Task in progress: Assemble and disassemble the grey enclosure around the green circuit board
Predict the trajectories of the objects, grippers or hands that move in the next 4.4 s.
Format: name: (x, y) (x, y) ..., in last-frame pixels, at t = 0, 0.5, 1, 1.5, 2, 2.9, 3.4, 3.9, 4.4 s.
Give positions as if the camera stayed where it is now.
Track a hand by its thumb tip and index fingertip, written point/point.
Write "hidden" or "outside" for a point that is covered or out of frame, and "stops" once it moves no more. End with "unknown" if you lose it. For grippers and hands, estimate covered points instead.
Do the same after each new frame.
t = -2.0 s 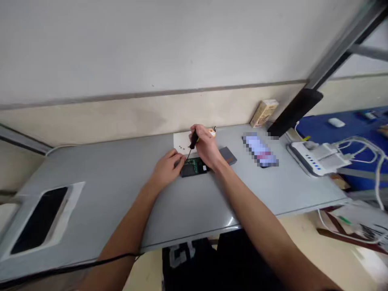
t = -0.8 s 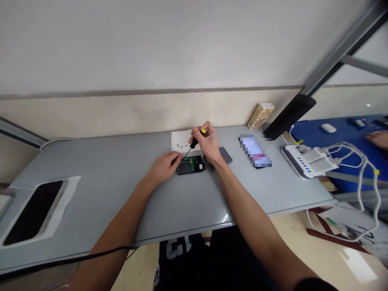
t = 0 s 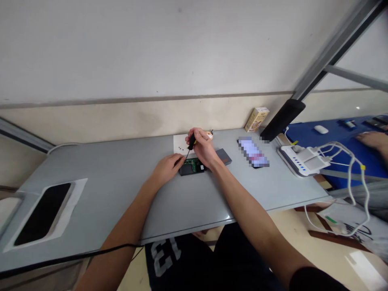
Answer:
black and yellow screwdriver: (191, 145) (191, 145) (192, 146) (191, 148) (191, 147) (213, 133) (222, 155) (210, 161) (201, 163)
grey enclosure cover: (223, 157) (223, 157) (223, 157) (223, 157) (223, 157) (223, 157) (214, 159) (202, 165) (193, 166)
left hand: (185, 159)/(185, 163) (185, 159)/(185, 163) (184, 159)/(185, 163) (184, 159)/(185, 164) (184, 159)/(185, 162) (187, 169)/(185, 155) (186, 178)/(186, 156) (189, 177)/(187, 154) (190, 177)/(190, 159)
right hand: (197, 129)/(191, 131) (197, 129)/(190, 136) (195, 131)/(196, 137) (190, 134)/(187, 139) (191, 132)/(193, 136) (202, 131)/(200, 130) (220, 167)/(213, 154) (208, 174)/(201, 161) (198, 173)/(193, 162)

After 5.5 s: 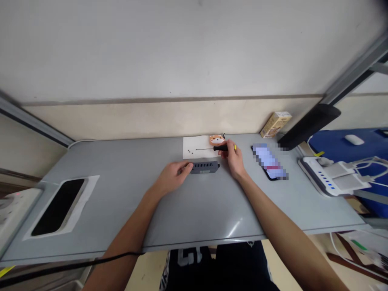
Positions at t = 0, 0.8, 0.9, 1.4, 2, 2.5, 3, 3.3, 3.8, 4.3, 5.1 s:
black and yellow screwdriver: (217, 149) (217, 155) (216, 156) (216, 156) (210, 151) (220, 148) (229, 153) (229, 154) (229, 154) (210, 150) (209, 149)
left hand: (192, 165)/(192, 172) (188, 168)/(193, 165) (189, 169)/(193, 165) (190, 169)/(193, 169) (191, 170)/(195, 166) (184, 167)/(187, 168) (202, 166)/(204, 165) (202, 166)/(205, 165) (202, 166)/(208, 164) (198, 168)/(207, 165) (189, 164)/(191, 162)
right hand: (229, 139)/(221, 146) (227, 140)/(221, 151) (226, 141)/(220, 151) (227, 140)/(219, 151) (218, 145)/(213, 150) (233, 137)/(224, 145) (238, 142)/(238, 147) (238, 143)/(237, 147) (238, 143)/(237, 147) (219, 147)/(214, 146) (217, 147)/(212, 146)

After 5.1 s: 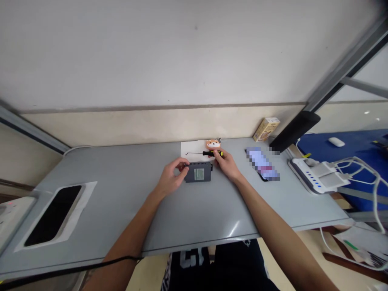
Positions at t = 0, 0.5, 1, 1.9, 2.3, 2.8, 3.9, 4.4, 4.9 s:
black and yellow screwdriver: (206, 154) (214, 150) (217, 154) (212, 159) (211, 159) (212, 157) (216, 153) (220, 157) (220, 157)
grey enclosure cover: (199, 167) (201, 175) (202, 177) (201, 172) (201, 172) (201, 173) (193, 172) stops
left hand: (187, 168)/(189, 166) (191, 169)/(191, 170) (195, 185)/(196, 171) (182, 167)/(188, 167) (184, 171)/(190, 169) (184, 172)/(192, 172) (187, 173)/(194, 169) (191, 171)/(196, 167) (192, 172)/(197, 165)
right hand: (214, 151)/(209, 151) (226, 143)/(218, 148) (228, 142)/(220, 149) (222, 145)/(215, 154) (222, 146)/(214, 154) (222, 145)/(215, 153) (226, 147)/(221, 150) (229, 150)/(227, 152) (228, 150)/(228, 152)

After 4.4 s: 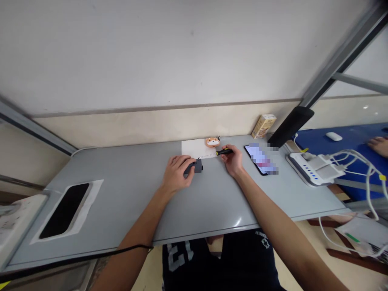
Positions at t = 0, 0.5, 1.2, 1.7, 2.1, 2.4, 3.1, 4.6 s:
black and yellow screwdriver: (219, 153) (219, 153) (220, 152) (220, 152) (220, 153) (220, 153) (220, 152) (220, 167)
grey enclosure cover: (193, 167) (194, 167) (194, 167) (197, 169) (197, 169) (198, 169) (195, 168) (202, 170)
left hand: (192, 167)/(196, 162) (193, 167)/(198, 161) (193, 167)/(199, 161) (197, 168)/(204, 162) (197, 168)/(203, 162) (197, 169)/(204, 162) (187, 172)/(191, 164) (193, 165)/(194, 164)
right hand: (227, 146)/(226, 148) (227, 146)/(226, 148) (227, 146)/(227, 148) (228, 145)/(227, 148) (228, 145)/(227, 147) (228, 145)/(227, 147) (228, 145)/(227, 147) (221, 153)/(220, 169)

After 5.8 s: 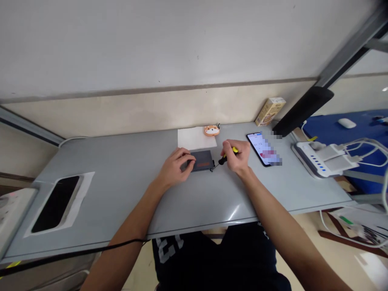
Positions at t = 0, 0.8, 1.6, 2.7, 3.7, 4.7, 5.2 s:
black and yellow screwdriver: (223, 160) (223, 156) hidden (216, 152) (220, 160) (222, 153) (227, 145)
grey enclosure cover: (201, 161) (202, 161) (197, 161) (192, 171) stops
left hand: (193, 162)/(196, 162) (205, 171)/(206, 170) (189, 142)/(188, 143) (186, 155)/(194, 157) (194, 160)/(196, 159) (202, 167)/(203, 169) (182, 143)/(183, 144)
right hand: (225, 141)/(224, 159) (234, 134)/(226, 150) unknown

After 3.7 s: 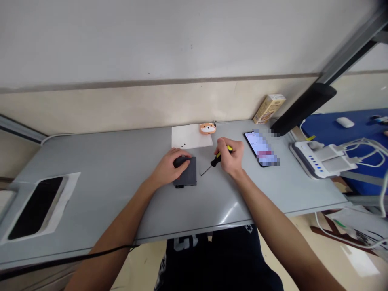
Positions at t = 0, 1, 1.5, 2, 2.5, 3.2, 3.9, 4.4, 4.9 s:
black and yellow screwdriver: (215, 162) (218, 154) (223, 145) (224, 145) (222, 146) (225, 145) (225, 146) (225, 156) (225, 153)
grey enclosure cover: (186, 172) (188, 174) (186, 171) (186, 171) (186, 171) (186, 171) (186, 172) (191, 169) (200, 163)
left hand: (188, 161)/(191, 160) (197, 168)/(198, 170) (176, 142)/(177, 143) (173, 143)/(175, 144) (172, 145)/(174, 144) (175, 142)/(176, 143) (187, 174)/(191, 161) (185, 178)/(191, 157) (198, 173)/(199, 152)
right hand: (220, 139)/(217, 158) (232, 132)/(223, 147) (240, 129)/(229, 139) (240, 129)/(230, 139) (238, 129)/(229, 140) (241, 128)/(231, 138) (243, 128)/(232, 139) (235, 134)/(229, 151) (241, 136)/(228, 152)

